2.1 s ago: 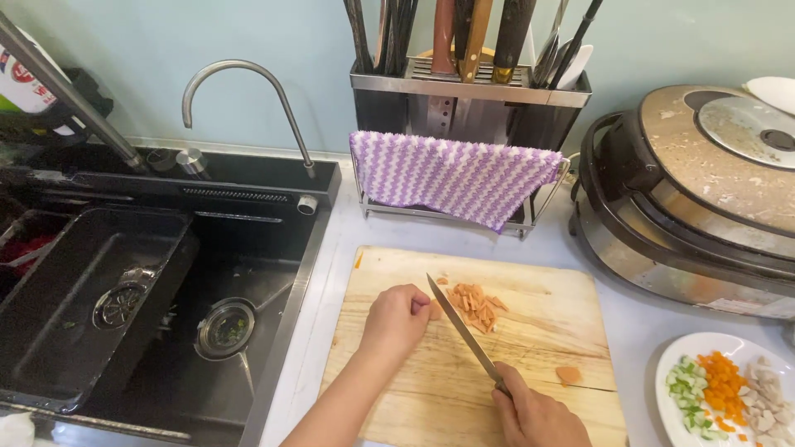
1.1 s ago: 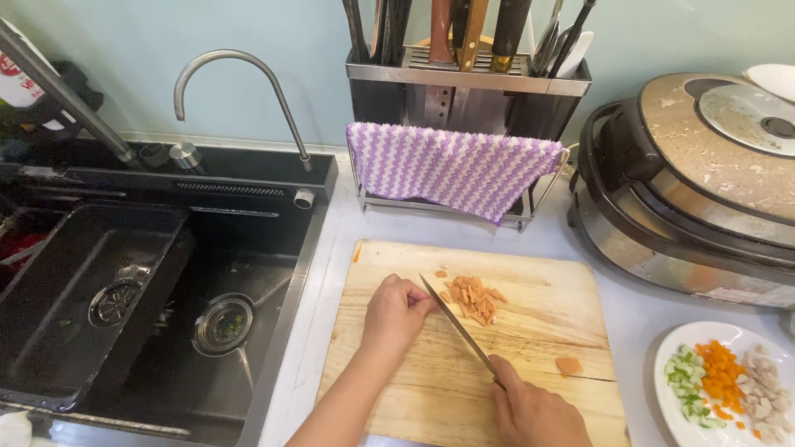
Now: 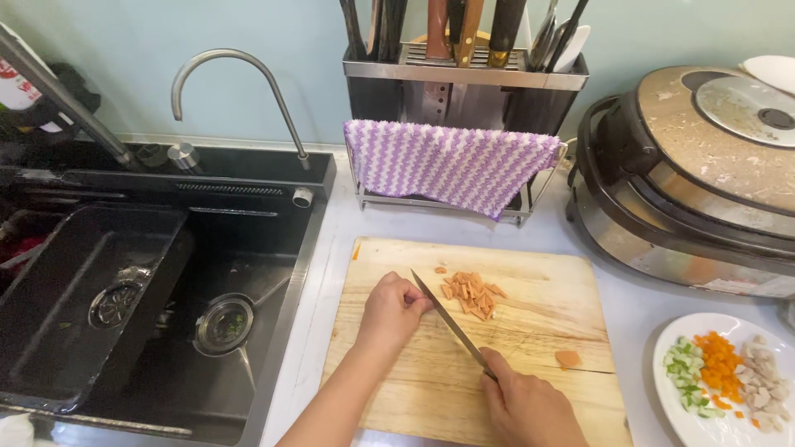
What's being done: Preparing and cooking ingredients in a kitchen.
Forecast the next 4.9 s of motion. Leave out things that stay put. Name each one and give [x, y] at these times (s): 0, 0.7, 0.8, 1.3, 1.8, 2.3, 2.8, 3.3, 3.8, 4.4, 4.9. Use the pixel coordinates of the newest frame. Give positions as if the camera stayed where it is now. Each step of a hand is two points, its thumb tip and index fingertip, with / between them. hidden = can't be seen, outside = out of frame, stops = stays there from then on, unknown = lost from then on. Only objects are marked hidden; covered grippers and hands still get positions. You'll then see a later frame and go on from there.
kitchen knife: [457, 332] [479, 326] [482, 329] [478, 348] [475, 337] [482, 337] [464, 330] [468, 331] [474, 327] [464, 332] [488, 336]
small sausage slice: [568, 359] [579, 367] [577, 367] [421, 277] [437, 306] [441, 302] hidden hidden hidden hidden hidden
left hand: [428, 304]/[416, 305] [587, 364]/[583, 347] [574, 383]/[577, 362] [430, 282]/[425, 272] [438, 302]/[429, 303] [440, 299]/[426, 305] [434, 297]/[426, 302] [432, 297]/[427, 303] [432, 298]/[426, 302] [430, 298]/[424, 303] [433, 299]/[428, 298]
right hand: [489, 383]/[488, 353] [523, 410]/[525, 384] [524, 409]/[532, 391] [511, 402]/[505, 367] [505, 391]/[506, 359] [513, 394]/[513, 368] [493, 381]/[494, 353] [493, 382]/[494, 353] [503, 378]/[505, 357] [494, 379]/[495, 358] [515, 383]/[517, 376]

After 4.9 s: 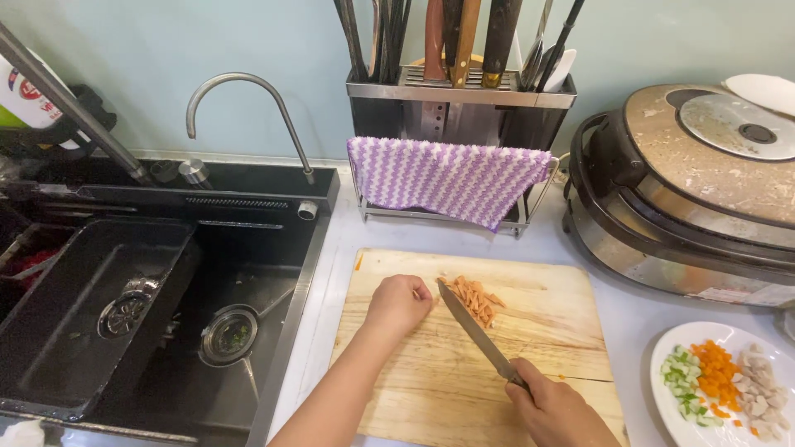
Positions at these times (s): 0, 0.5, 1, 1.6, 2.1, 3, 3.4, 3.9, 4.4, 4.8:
kitchen knife: [483, 341] [482, 338] [518, 334] [530, 353] [582, 384] outside outside [675, 412] [562, 388] [618, 406]
pile of chopped sausage: [475, 300] [475, 300] [476, 311] [508, 317] [567, 337] outside outside outside stops
left hand: [430, 306]/[426, 305] [446, 316]/[437, 316] [480, 300]/[460, 279] [520, 311]/[511, 285] [563, 322]/[544, 295] outside outside [590, 367]/[575, 317] [552, 350]/[546, 300] [613, 348]/[620, 302]
right hand: [510, 387]/[512, 381] [508, 385]/[510, 376] [553, 392]/[548, 347] [545, 400]/[549, 362] [587, 431]/[590, 396] outside outside outside/[710, 437] [590, 445]/[585, 402] outside/[629, 414]

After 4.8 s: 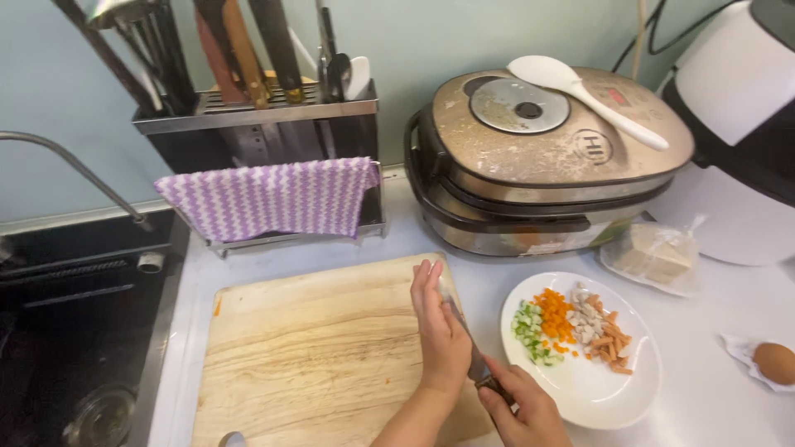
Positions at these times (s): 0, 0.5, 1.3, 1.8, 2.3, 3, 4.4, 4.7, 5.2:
kitchen knife: [472, 355] [632, 400] [671, 404] [481, 353] hidden hidden hidden hidden hidden
pile of chopped sausage: [609, 340] [609, 340] [609, 340] [609, 340] [609, 340] [744, 419] [727, 405] stops
white plate of diced vegetables: [580, 351] [580, 351] [580, 351] [580, 351] [551, 346] [677, 420] [773, 435] stops
left hand: [443, 308]/[440, 264] [607, 324]/[626, 314] [600, 316]/[613, 304] [517, 262]/[517, 252] [482, 301]/[476, 274] [598, 363]/[600, 342] outside outside outside
right hand: [482, 396]/[482, 359] outside/[654, 432] outside/[691, 432] [511, 408]/[503, 378] [587, 372]/[621, 337] outside outside outside outside

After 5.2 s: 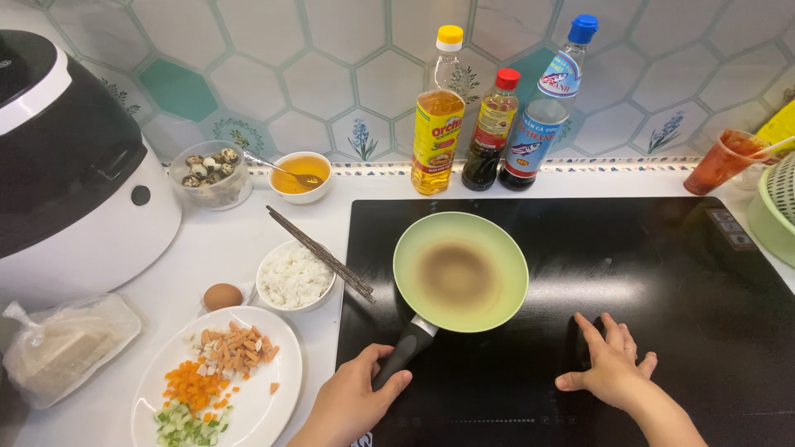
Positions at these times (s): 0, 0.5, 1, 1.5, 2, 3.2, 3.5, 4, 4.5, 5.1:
cooking oil bottle with yellow label: [437, 124] [437, 124] [437, 124] [437, 124] [437, 124] [437, 124] [437, 124] [442, 134] [552, 60] [569, 285]
yellow bottle cap: [450, 35] [450, 35] [450, 35] [450, 35] [450, 35] [450, 35] [450, 35] [450, 30] outside [540, 146]
right hand: [558, 386]/[578, 319] [556, 384]/[578, 317] [555, 384]/[576, 317] [555, 421]/[571, 333] [533, 409]/[554, 331] [506, 271]/[509, 245] [462, 177]/[483, 154] [420, 130]/[464, 107] [528, 65]/[554, 9] [581, 316]/[551, 252]

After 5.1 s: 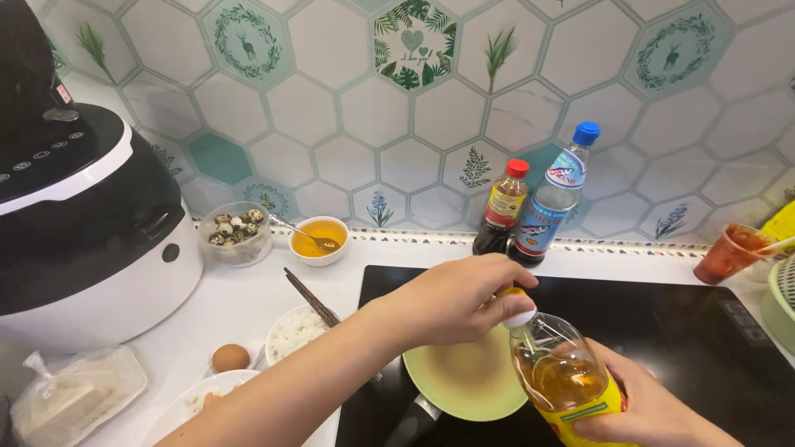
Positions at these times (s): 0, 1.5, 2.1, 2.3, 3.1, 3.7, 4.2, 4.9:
cooking oil bottle with yellow label: [569, 385] [574, 400] [568, 400] [564, 397] [566, 394] [578, 373] [548, 374] [483, 220]
yellow bottle cap: [513, 296] [427, 311] [394, 339] [395, 342] [407, 338] [462, 277] [473, 307] [495, 130]
left hand: [520, 307]/[526, 290] [442, 321]/[435, 304] [410, 350]/[403, 330] [412, 354]/[403, 332] [422, 351]/[414, 328] [469, 293]/[465, 272] [479, 333]/[476, 310] [393, 294]/[380, 250]
right hand: [578, 427]/[549, 349] [584, 441]/[575, 379] [581, 439]/[576, 385] [575, 435]/[570, 378] [577, 433]/[572, 377] [568, 403]/[566, 346] [550, 414]/[535, 350] [478, 235]/[484, 187]

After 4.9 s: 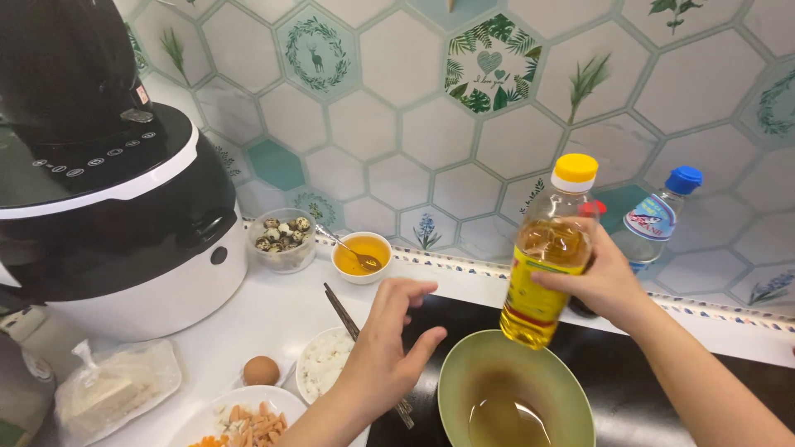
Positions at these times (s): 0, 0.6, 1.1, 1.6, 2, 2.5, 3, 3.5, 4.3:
green frying pan: [514, 400] [514, 400] [514, 400] [508, 408] [516, 421] [505, 425] [504, 408] [510, 415] [507, 420]
cooking oil bottle with yellow label: [547, 263] [504, 238] stops
yellow bottle cap: [575, 168] [533, 164] stops
pair of dark wooden chopsticks: [354, 333] [354, 333] [358, 340] [583, 341] [613, 374] [645, 412] outside outside outside
left hand: [442, 338]/[434, 289] [397, 430]/[383, 419] [346, 399]/[347, 391] outside outside outside outside outside outside
right hand: [539, 279]/[552, 227] [487, 255]/[540, 226] [409, 372]/[408, 337] [613, 400]/[593, 392] [629, 428]/[613, 403] [638, 441]/[609, 408] outside/[617, 429] outside outside/[651, 427]

